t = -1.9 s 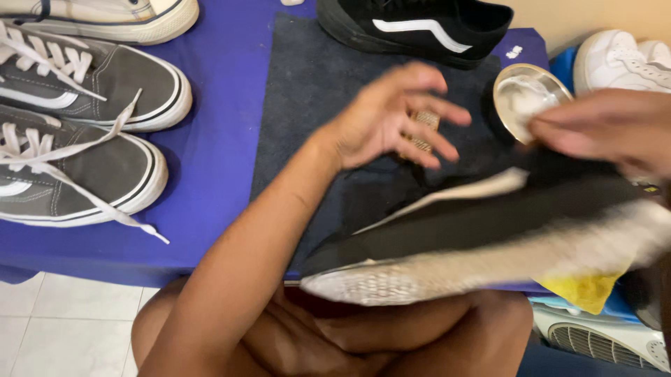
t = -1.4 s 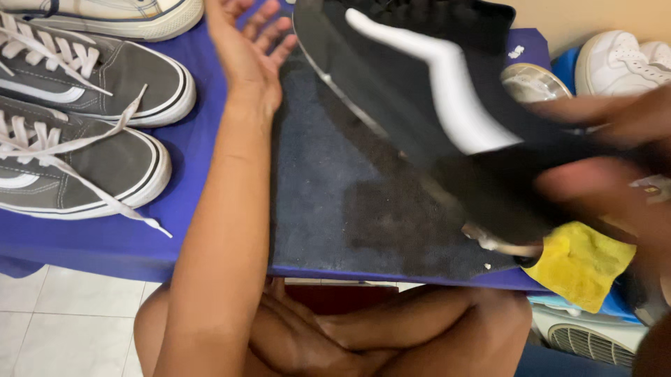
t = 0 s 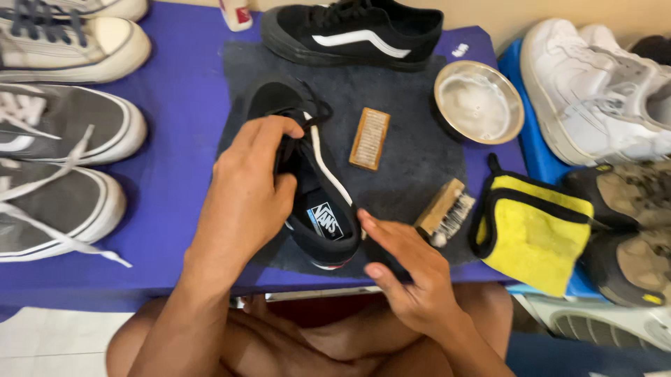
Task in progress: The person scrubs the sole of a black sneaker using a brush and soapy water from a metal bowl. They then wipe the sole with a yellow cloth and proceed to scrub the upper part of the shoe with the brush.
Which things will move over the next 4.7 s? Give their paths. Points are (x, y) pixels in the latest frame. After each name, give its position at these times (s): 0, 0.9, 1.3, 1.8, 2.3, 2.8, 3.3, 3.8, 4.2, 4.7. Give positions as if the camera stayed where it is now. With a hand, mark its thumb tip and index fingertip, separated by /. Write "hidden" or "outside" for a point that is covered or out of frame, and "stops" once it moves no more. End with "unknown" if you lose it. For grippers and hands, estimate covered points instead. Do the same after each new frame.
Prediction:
black sneaker with white stripe: (307, 176) (229, 137) (275, 152) (269, 151) (280, 166) (283, 161) (294, 161) (303, 175) (282, 194) (288, 183)
large wooden brush with dark bristles: (445, 213) (445, 213) (445, 213) (445, 213) (426, 214) (417, 206) stops
small wooden brush with white bristles: (369, 138) (369, 138) (369, 138) (369, 138) (369, 138) (369, 138) (395, 125) (381, 117) stops
left hand: (278, 182)/(299, 134) (153, 102)/(129, 76) (218, 120)/(205, 95) (232, 115)/(217, 77) (246, 133)/(238, 102) (238, 132)/(226, 104) (249, 136)/(235, 107) (266, 149)/(274, 127) (272, 153)/(273, 124) (260, 168)/(272, 152)
right hand: (367, 264)/(367, 226) (235, 359)/(239, 271) (320, 279)/(319, 241) (292, 332)/(293, 276) (399, 239)/(429, 184) (401, 222)/(452, 162) (386, 164)/(405, 84) (350, 179)/(346, 168) (273, 146)/(263, 125) (310, 175)/(298, 177)

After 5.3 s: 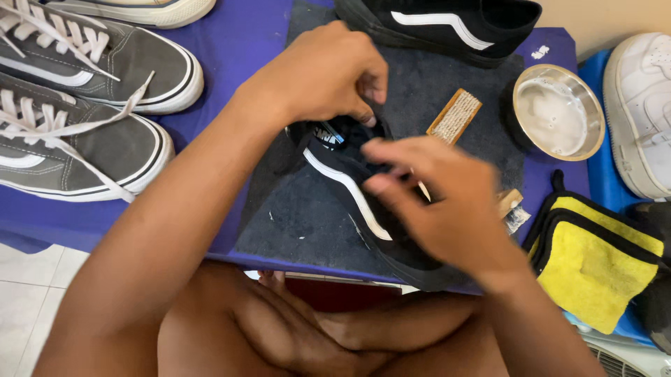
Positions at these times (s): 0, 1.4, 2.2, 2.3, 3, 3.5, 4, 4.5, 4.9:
black sneaker with white stripe: (367, 194) (393, 181) (399, 195) (405, 194) (400, 195) (396, 190) (349, 164) (350, 153) (340, 167)
large wooden brush with dark bristles: (511, 212) (511, 212) (511, 212) (511, 212) (511, 212) (505, 217) (505, 223) (517, 233) (539, 221)
left hand: (365, 122)/(374, 100) (334, 113)/(333, 95) (371, 89)/(387, 95) (374, 87)/(394, 95) (400, 110)/(379, 108) (432, 155)/(433, 111) (400, 104)/(449, 99) (400, 111)/(436, 116) (402, 145)/(400, 93)
right hand: (377, 180)/(371, 151) (403, 143)/(396, 140) (400, 129)/(396, 112) (410, 130)/(408, 108) (486, 207)/(489, 203) (507, 224)/(521, 198) (466, 224)/(522, 195) (511, 255)/(551, 210) (536, 251)/(550, 202)

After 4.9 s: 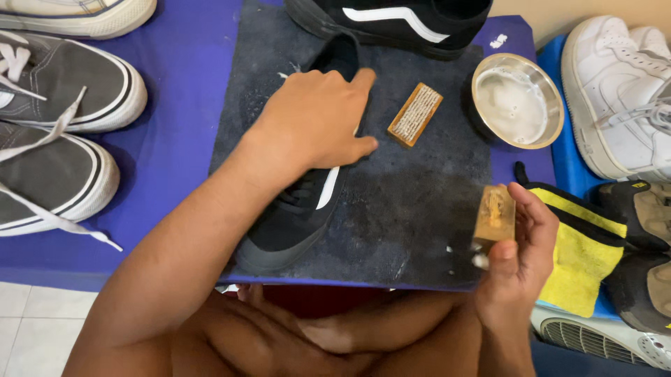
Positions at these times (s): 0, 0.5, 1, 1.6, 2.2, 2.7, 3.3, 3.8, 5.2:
black sneaker with white stripe: (304, 173) (305, 170) (312, 168) (318, 175) (316, 176) (327, 175) stops
large wooden brush with dark bristles: (494, 221) (464, 223) (465, 239) (461, 225) (506, 210) (569, 96) (524, 98) (530, 97) (563, 87)
left hand: (366, 146)/(359, 92) (355, 112)/(310, 94) (362, 116)/(309, 101) (385, 125)/(340, 132) (387, 118)/(348, 130) (387, 117)/(353, 128) (386, 115)/(348, 128) stops
right hand: (501, 247)/(515, 195) (460, 236)/(483, 210) (441, 259)/(489, 234) (462, 249)/(509, 204) (583, 229)/(506, 177) (543, 112)/(601, 79) (494, 110)/(545, 90) (498, 112)/(550, 86) (592, 68)/(581, 75)

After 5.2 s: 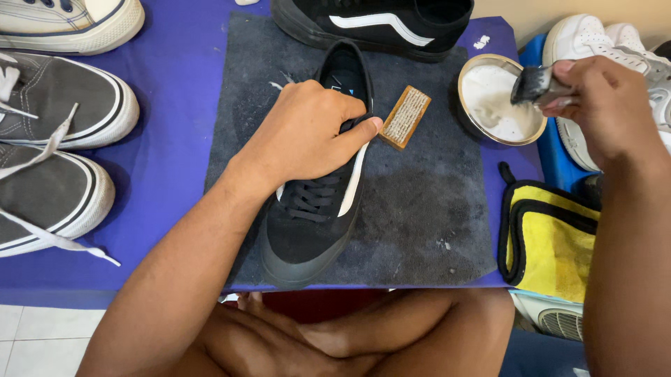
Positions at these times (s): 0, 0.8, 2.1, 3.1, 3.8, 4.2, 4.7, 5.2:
black sneaker with white stripe: (317, 180) (317, 178) (310, 173) (323, 211) (324, 210) (323, 207) (313, 204) (315, 205)
large wooden brush with dark bristles: (543, 86) (539, 101) (430, 172) (348, 272) (402, 204) (447, 170) (360, 262) (430, 170)
left hand: (377, 121)/(336, 136) (371, 116)/(330, 131) (368, 111)/(315, 119) (405, 166)/(356, 167) (405, 161)/(356, 161) (403, 160)/(350, 159) (383, 150)/(362, 165) (379, 150)/(333, 152)
right hand: (570, 66)/(561, 73) (566, 91)/(552, 88) (416, 221)/(462, 160) (331, 303)/(357, 254) (365, 254)/(403, 258) (396, 218)/(464, 196) (350, 290)/(394, 246) (379, 208)/(434, 182)

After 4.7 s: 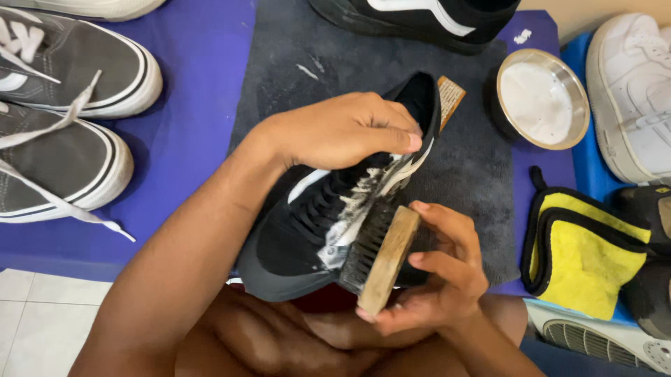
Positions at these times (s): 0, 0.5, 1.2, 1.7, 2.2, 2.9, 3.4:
large wooden brush with dark bristles: (382, 259) (467, 168) (476, 160) (462, 162) (385, 233) (398, 227) (406, 231)
left hand: (419, 143)/(393, 157) (414, 142)/(364, 141) (416, 147)/(382, 160) (416, 143)/(385, 161) (421, 150)/(377, 158) (426, 154)/(385, 168) (421, 145)/(378, 154)
right hand: (368, 286)/(420, 245) (407, 204)/(471, 182) (433, 188)/(511, 169) (415, 193)/(501, 166) (365, 271)/(420, 237) (347, 281)/(420, 245) (389, 259)/(452, 218)

